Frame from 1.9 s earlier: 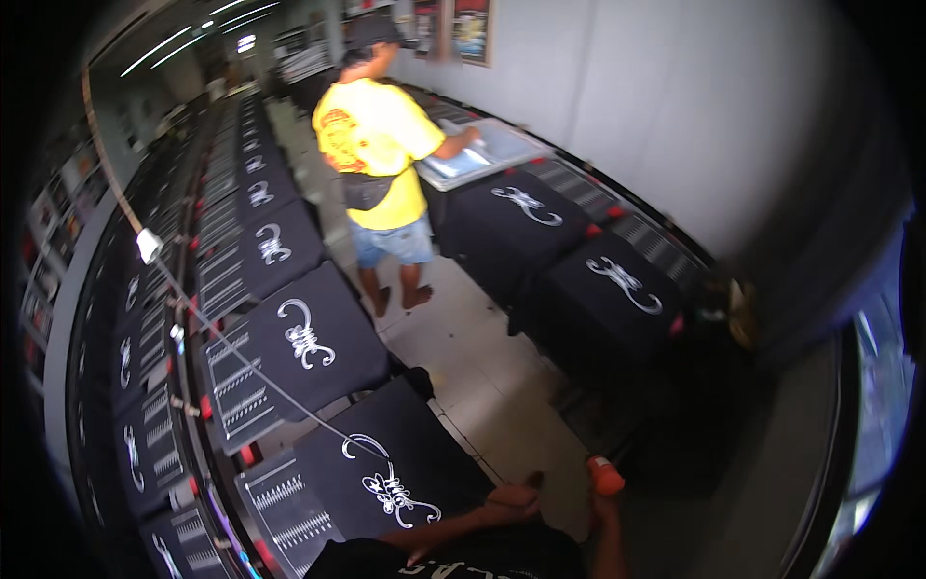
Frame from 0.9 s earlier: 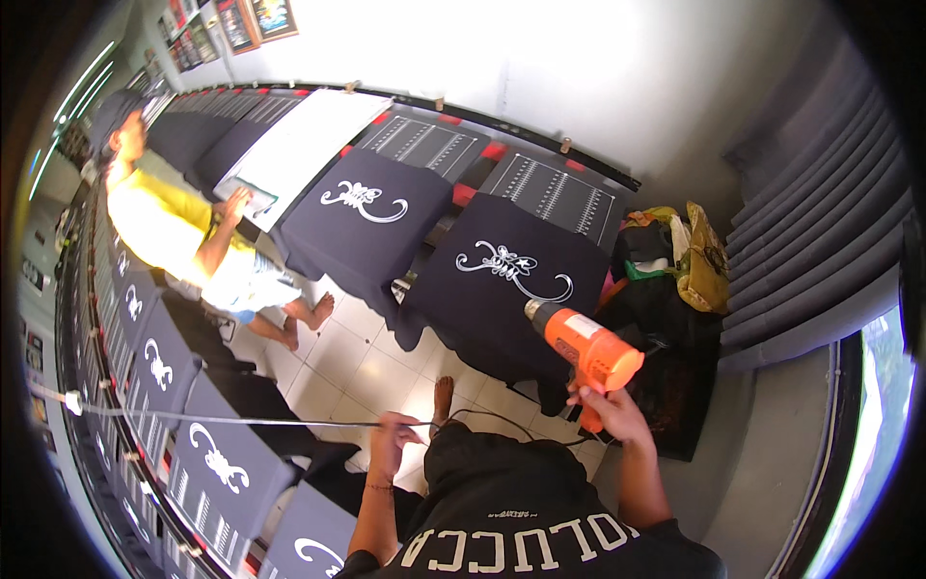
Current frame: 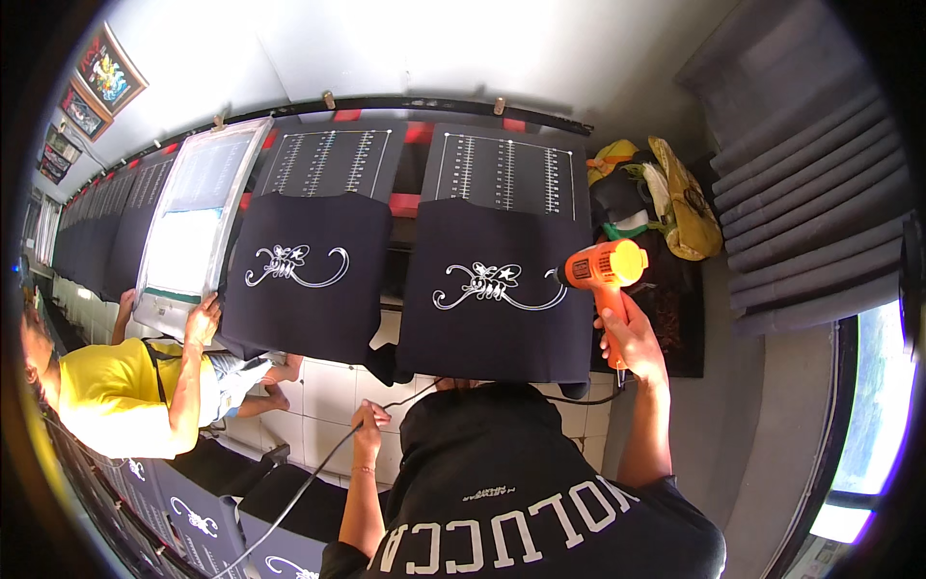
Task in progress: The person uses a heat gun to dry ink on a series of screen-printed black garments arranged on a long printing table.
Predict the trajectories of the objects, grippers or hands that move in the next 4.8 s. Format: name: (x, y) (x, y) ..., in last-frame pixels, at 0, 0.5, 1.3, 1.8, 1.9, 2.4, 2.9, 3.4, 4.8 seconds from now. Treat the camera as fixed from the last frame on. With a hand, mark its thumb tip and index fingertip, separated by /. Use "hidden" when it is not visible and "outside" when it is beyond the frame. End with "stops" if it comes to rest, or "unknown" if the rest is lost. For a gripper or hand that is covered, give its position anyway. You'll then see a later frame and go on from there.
orange heat gun: (605, 272) (595, 266) (588, 266) (591, 261) (593, 260) (599, 265) (604, 271) (602, 281) (558, 286)
heat gun power cord: (321, 468) (296, 424) (301, 425) stops
left hand: (362, 400)/(379, 415) (335, 364)/(356, 372) stops
right hand: (605, 310)/(601, 294) (597, 305)/(594, 290) (587, 307)/(586, 298) (590, 302)/(587, 293) (591, 299)/(588, 291) (596, 304)/(594, 297) (601, 310)/(598, 301) (600, 321)/(598, 316) (568, 329)/(563, 320)

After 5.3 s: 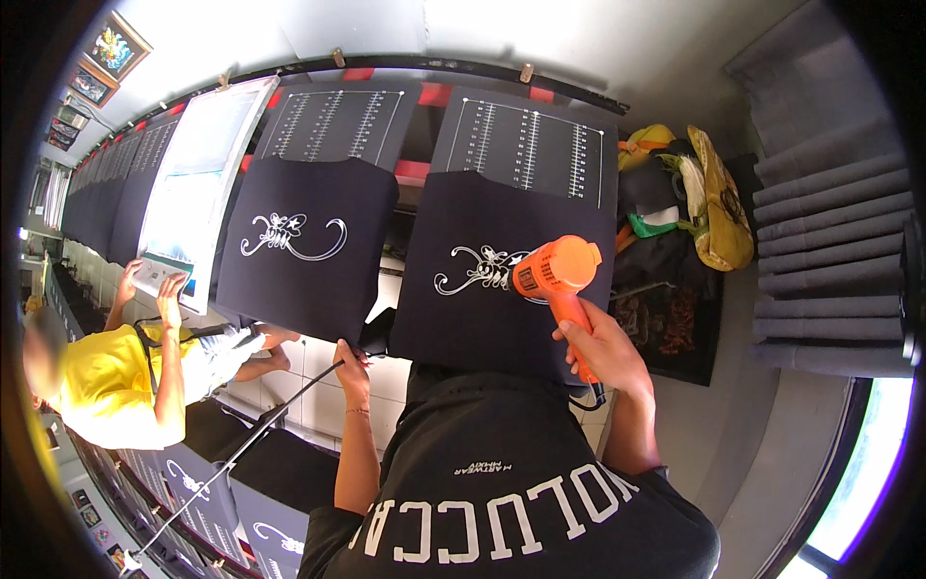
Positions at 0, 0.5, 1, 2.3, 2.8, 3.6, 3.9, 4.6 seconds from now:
orange heat gun: (558, 275) (547, 273) (565, 258) (559, 248) (541, 257) (536, 282) (525, 277) (519, 257)
heat gun power cord: (294, 401) (294, 402) (294, 398) (236, 373) (243, 372) stops
left hand: (337, 338)/(357, 350) (338, 338)/(358, 352) (336, 338)/(356, 350) (284, 312)/(304, 321) stops
right hand: (563, 325)/(560, 316) (557, 322)/(552, 314) (562, 311)/(562, 300) (540, 289)/(543, 290) (526, 301)/(529, 300) (528, 328)/(531, 322) (519, 325)/(521, 320) (509, 306)/(512, 305)

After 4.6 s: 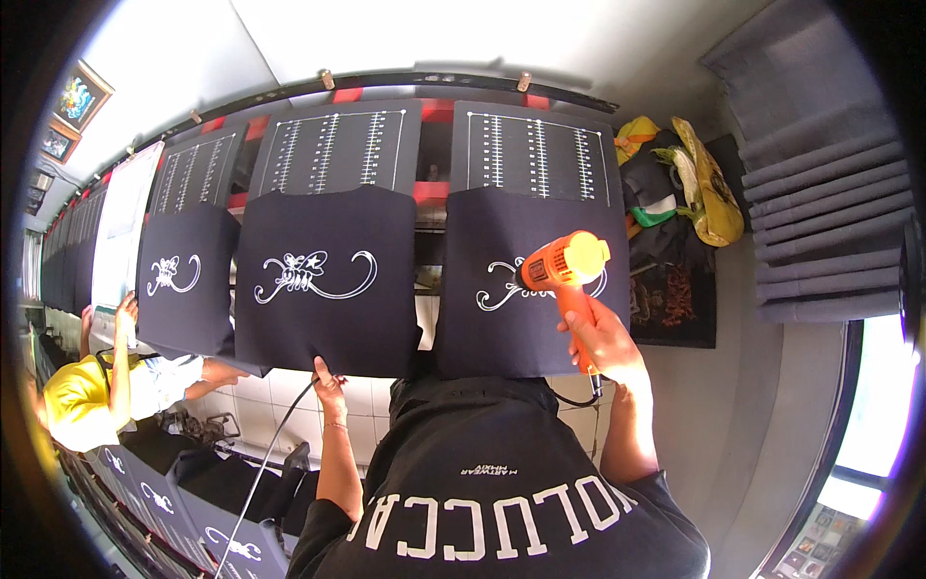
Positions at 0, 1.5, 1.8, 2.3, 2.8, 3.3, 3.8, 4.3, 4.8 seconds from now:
orange heat gun: (567, 266) (552, 252) (531, 251) (549, 250) (547, 271) (571, 285) (576, 282) (546, 289) (526, 293)
heat gun power cord: (284, 423) (283, 426) (283, 424) (282, 426) (255, 426) stops
left hand: (315, 355)/(333, 362) (316, 355)/(337, 364) (317, 355)/(335, 365) (310, 356)/(331, 365) (271, 351)/(292, 343) (270, 349)/(297, 351) stops
right hand: (568, 313)/(564, 310) (553, 298)/(549, 291) (534, 298)/(532, 292) (547, 300)/(547, 294) (555, 320)/(552, 310) (580, 331)/(574, 322) (583, 328)/(578, 317) (560, 337)/(554, 323) (545, 344)/(537, 325)

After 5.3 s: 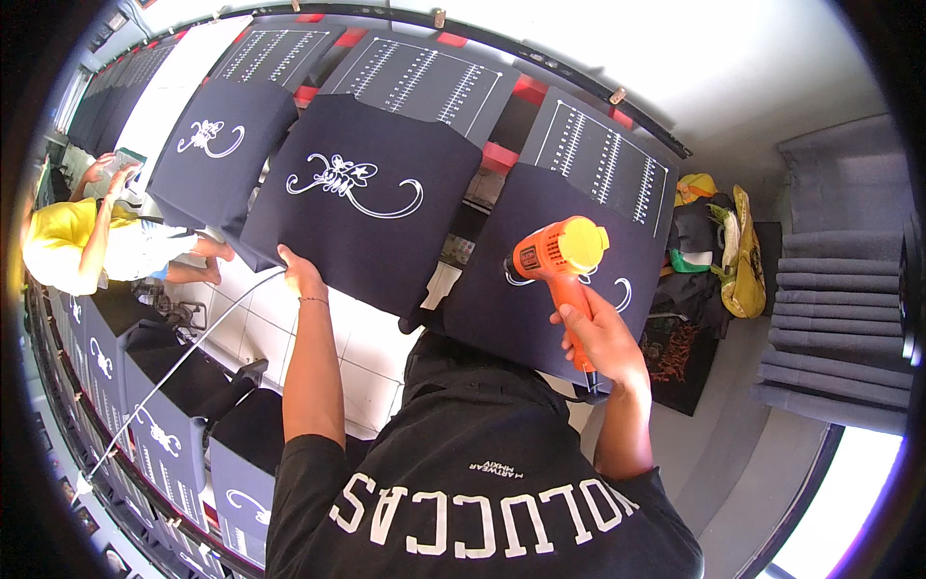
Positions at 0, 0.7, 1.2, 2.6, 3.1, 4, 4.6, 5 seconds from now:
orange heat gun: (561, 256) (564, 261) (603, 266) (660, 324) (672, 292) (465, 189) (414, 154) (414, 157)
heat gun power cord: (226, 314) (227, 314) (225, 310) (554, 332) (542, 343) (120, 273) (160, 253) (181, 248)
left hand: (279, 243)/(303, 263) (279, 243)/(303, 262) (282, 246)/(304, 264) (598, 531)/(575, 524) (614, 538)/(594, 534) (173, 210)/(185, 227) (214, 205)/(215, 223) (224, 195)/(224, 210)
right hand: (560, 308)/(558, 296) (562, 314)/(558, 306) (595, 312)/(591, 302) (646, 356)/(644, 349) (656, 323)/(650, 318) (444, 249)/(446, 247) (382, 204)/(395, 211) (380, 209)/(393, 213)

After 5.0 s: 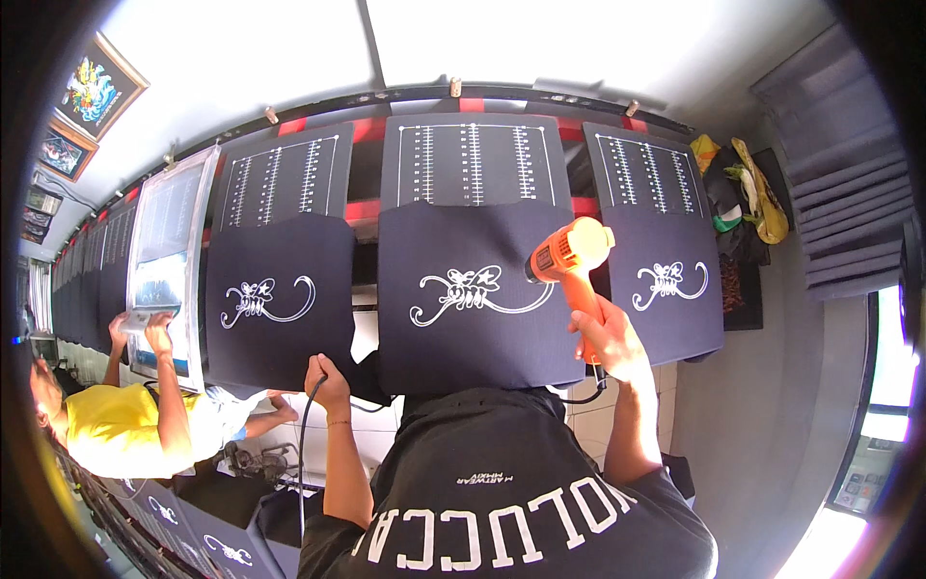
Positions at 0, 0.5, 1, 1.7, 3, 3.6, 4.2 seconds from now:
orange heat gun: (572, 258) (574, 250) (585, 255) (587, 278) (544, 294) (515, 276) (495, 282)
right hand: (575, 315)/(573, 310) (577, 311)/(574, 306) (585, 313)/(584, 310) (590, 338)/(589, 336) (554, 359)/(552, 346) (524, 344)/(523, 336) (505, 348)/(507, 339)

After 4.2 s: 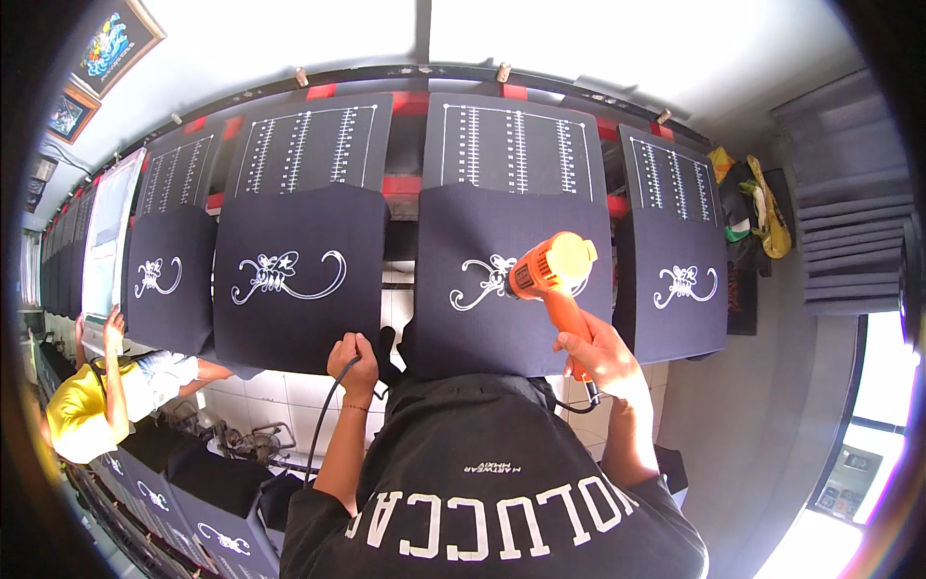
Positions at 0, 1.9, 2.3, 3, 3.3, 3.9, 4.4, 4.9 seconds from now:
orange heat gun: (553, 272) (486, 290) (484, 288) (529, 259) (524, 247) (504, 245) (527, 237) (548, 243)
right hand: (562, 337)/(558, 329) (505, 356)/(502, 333) (502, 355)/(499, 328) (538, 326)/(536, 318) (531, 313)/(531, 307) (516, 310)/(518, 304) (537, 301)/(534, 295) (552, 306)/(551, 304)

